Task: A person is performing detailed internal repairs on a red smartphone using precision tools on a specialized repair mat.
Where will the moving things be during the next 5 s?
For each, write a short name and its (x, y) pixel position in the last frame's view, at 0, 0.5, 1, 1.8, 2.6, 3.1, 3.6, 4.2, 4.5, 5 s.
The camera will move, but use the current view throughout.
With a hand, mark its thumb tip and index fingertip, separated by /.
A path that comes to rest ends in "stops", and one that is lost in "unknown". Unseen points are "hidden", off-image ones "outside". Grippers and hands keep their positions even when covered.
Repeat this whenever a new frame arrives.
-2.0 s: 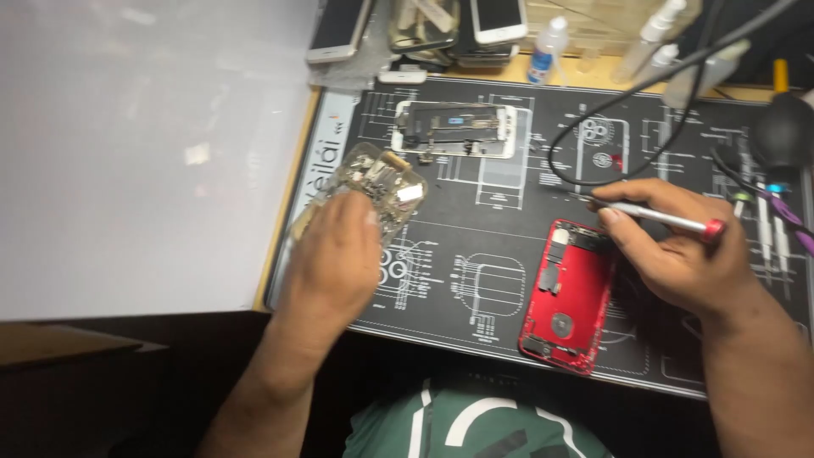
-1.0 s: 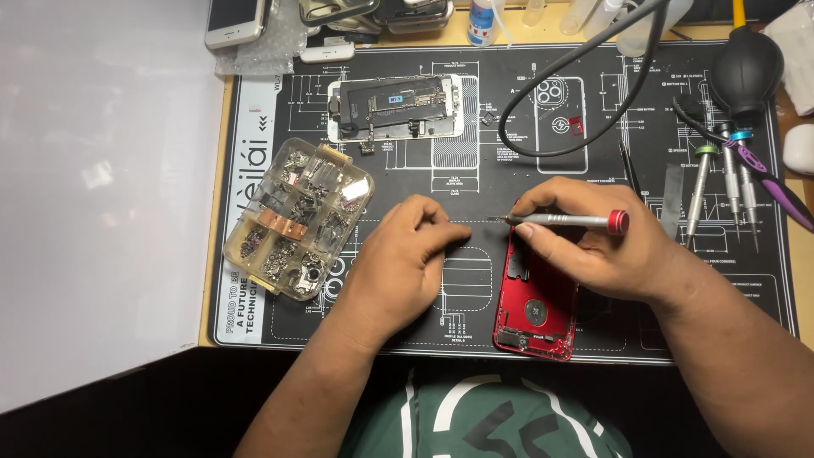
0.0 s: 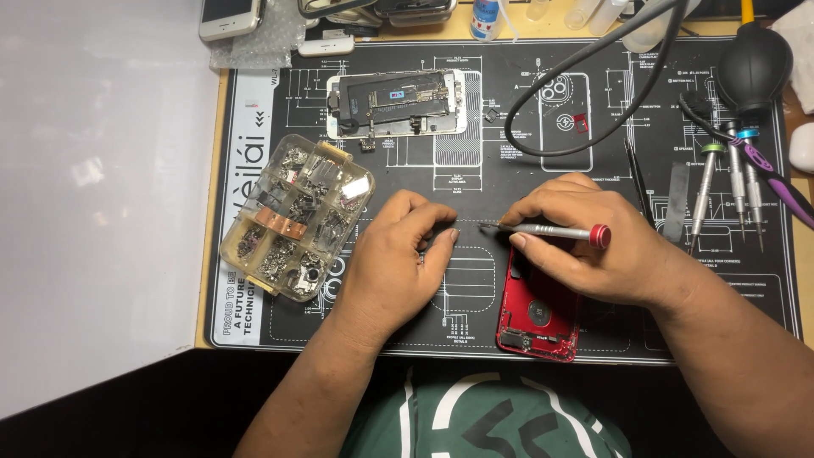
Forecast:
silver precision screwdriver with red cap: (549, 230) (547, 227) (531, 226) (560, 209) (561, 198) (562, 205) (555, 218) (558, 214) (653, 205) (678, 211)
left hand: (451, 233)/(453, 217) (444, 234)/(450, 226) (443, 236)/(449, 230) (469, 244)/(464, 220) (478, 249)/(475, 250) (464, 247)/(453, 258) (459, 250)/(456, 258) (464, 249)/(462, 257) (469, 242)/(469, 226) (465, 238)/(456, 238)
right hand: (517, 240)/(503, 228) (515, 237)/(500, 228) (503, 234)/(486, 224) (527, 225)/(512, 218) (536, 220)/(525, 218) (539, 224)/(528, 217) (518, 237)/(487, 236) (525, 234)/(493, 229) (601, 220)/(586, 197) (635, 217)/(626, 217)

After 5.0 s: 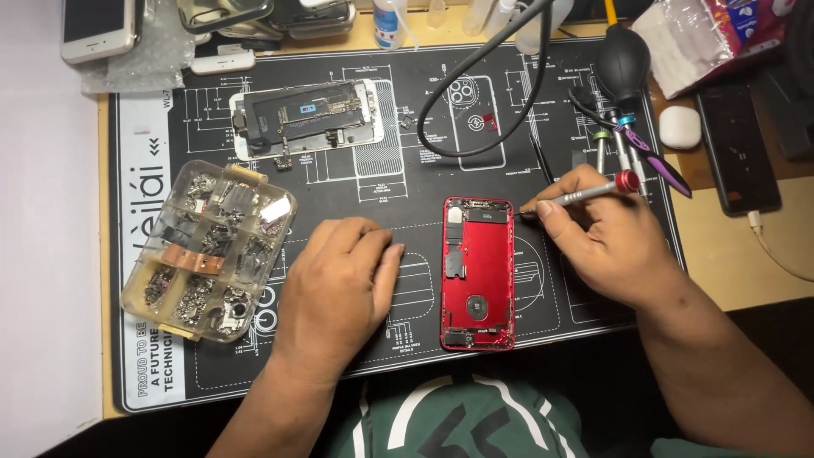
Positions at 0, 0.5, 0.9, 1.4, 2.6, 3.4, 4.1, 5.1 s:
silver precision screwdriver with red cap: (580, 196) (570, 198) (566, 198) (556, 195) (553, 196) (571, 187) (440, 188) (443, 182)
left hand: (395, 247)/(386, 249) (384, 246)/(379, 252) (386, 247)/(384, 249) (364, 260)/(379, 243) (331, 231)/(353, 209) (341, 235)/(357, 214) (371, 246)/(373, 247) (384, 249)/(384, 234)
right hand: (545, 206)/(539, 207) (539, 207)/(530, 208) (532, 210)/(532, 210) (518, 217)/(632, 139) (548, 191)/(577, 159) (548, 199)/(613, 136) (422, 209)/(472, 122) (433, 200)/(466, 115)

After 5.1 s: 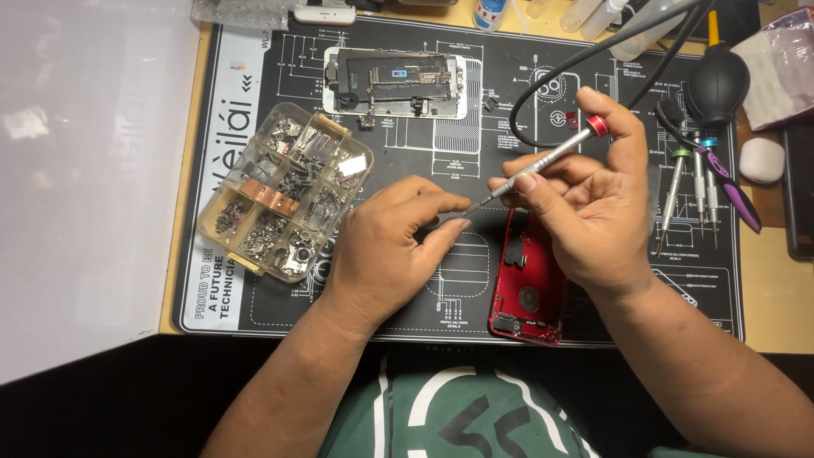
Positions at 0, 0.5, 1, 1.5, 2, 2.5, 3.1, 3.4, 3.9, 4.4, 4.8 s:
silver precision screwdriver with red cap: (539, 164) (551, 160) (595, 157) (596, 176) (586, 184) (571, 194) (571, 191) (661, 176) (652, 186) (639, 192) (625, 188)
left hand: (462, 222)/(465, 207) (465, 213)/(460, 213) (461, 204)/(462, 195) (480, 226)/(474, 212) (488, 232)/(476, 230) (477, 222)/(464, 230) (485, 224)/(464, 225) (485, 231)/(472, 231) (493, 274)/(501, 247) stops
right hand: (524, 180)/(581, 101) (536, 173)/(607, 96) (571, 170)/(672, 90) (570, 190)/(680, 108) (556, 208)/(667, 120) (539, 221)/(648, 142) (542, 215)/(650, 136) (627, 195)/(725, 134) (624, 203)/(697, 146) (616, 212)/(670, 159) (623, 196)/(657, 147)

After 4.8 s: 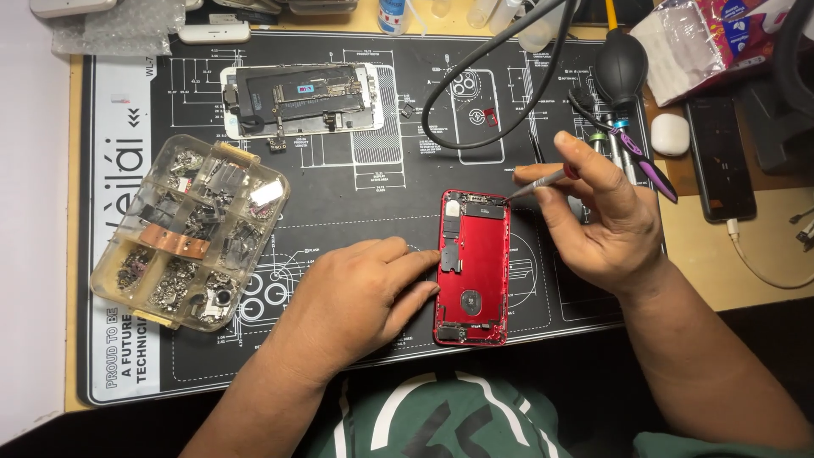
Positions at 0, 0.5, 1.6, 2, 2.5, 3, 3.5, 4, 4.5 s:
silver precision screwdriver with red cap: (542, 182) (542, 180) (546, 177) (623, 222) (614, 252) (634, 256) (635, 254) (619, 250) (649, 252)
left hand: (429, 285)/(435, 258) (429, 286)/(438, 257) (429, 282)/(436, 256) (327, 216)/(342, 171) (383, 216)/(352, 209) (355, 230)/(363, 235) (349, 219)/(367, 221) (164, 200)/(185, 170) (187, 232)/(201, 196)
right hand: (543, 189)/(563, 140) (553, 180)/(564, 134) (547, 173)/(572, 124) (621, 224)/(722, 170) (583, 248)/(597, 230) (593, 248)/(676, 241) (593, 246)/(691, 245) (591, 240)/(603, 221) (618, 246)/(622, 223)

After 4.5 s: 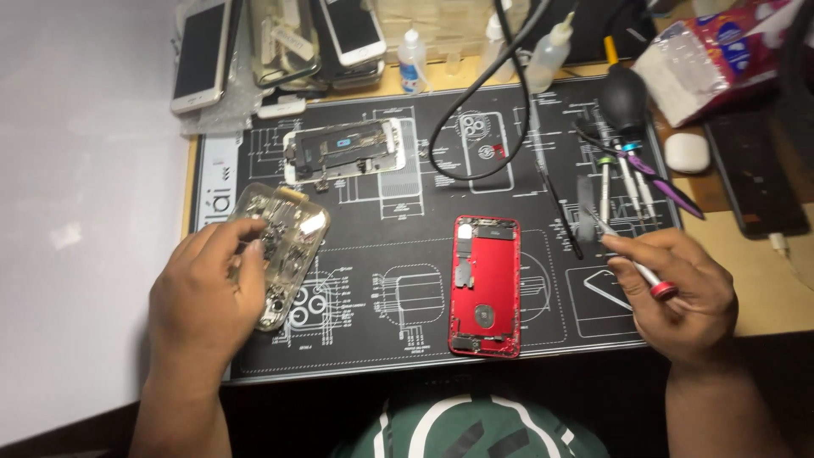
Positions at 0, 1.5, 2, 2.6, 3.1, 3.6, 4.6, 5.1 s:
silver precision screwdriver with red cap: (639, 265) hidden (580, 188) stops
red smartphone housing: (485, 288) (469, 289) (460, 284) (454, 284) (454, 283) (459, 299) (450, 287) (447, 287)
phone logic board with blue sticker: (350, 141) (350, 141) (350, 141) (349, 143) (346, 146) (463, 259) (455, 251) (450, 248)
black tweezers: (560, 212) (562, 183) (553, 183) stops
left hand: (250, 253)/(260, 227) (410, 312)/(455, 238) (445, 323)/(438, 269) (335, 157)/(334, 125) (332, 165)/(331, 144) (415, 259)/(424, 261) (433, 300)/(414, 276) (436, 302)/(412, 268)
right hand: (614, 261)/(614, 239) (568, 205)/(576, 182) (485, 334)/(481, 278) (507, 324)/(498, 269) (504, 327)/(500, 266) (490, 310)/(497, 268) (477, 276)/(474, 278) (463, 273)/(466, 266)

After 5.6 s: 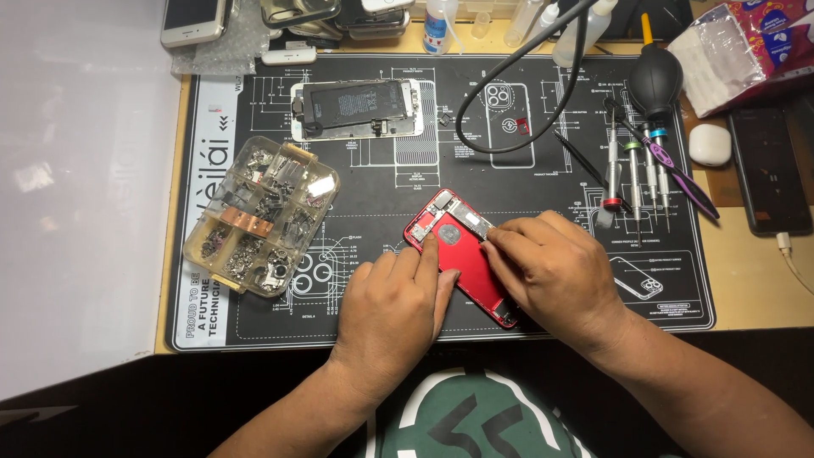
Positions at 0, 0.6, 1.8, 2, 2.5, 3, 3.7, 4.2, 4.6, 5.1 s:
left hand: (453, 272)/(431, 237) (453, 269)/(432, 240) (453, 269)/(430, 238) (453, 270)/(431, 238) (436, 244)/(428, 237) (429, 232)/(421, 221) (431, 255)/(411, 232) (448, 262)/(428, 238) (441, 264)/(426, 243) (445, 267)/(432, 243)
right hand: (486, 243)/(488, 236) (488, 244)/(490, 242) (487, 245)/(491, 244) (485, 245)/(490, 242) (488, 247)/(493, 244) (486, 243)/(490, 240) (490, 245)/(495, 240) (486, 249)/(494, 248) (484, 246)/(497, 251) (486, 241)/(488, 242)

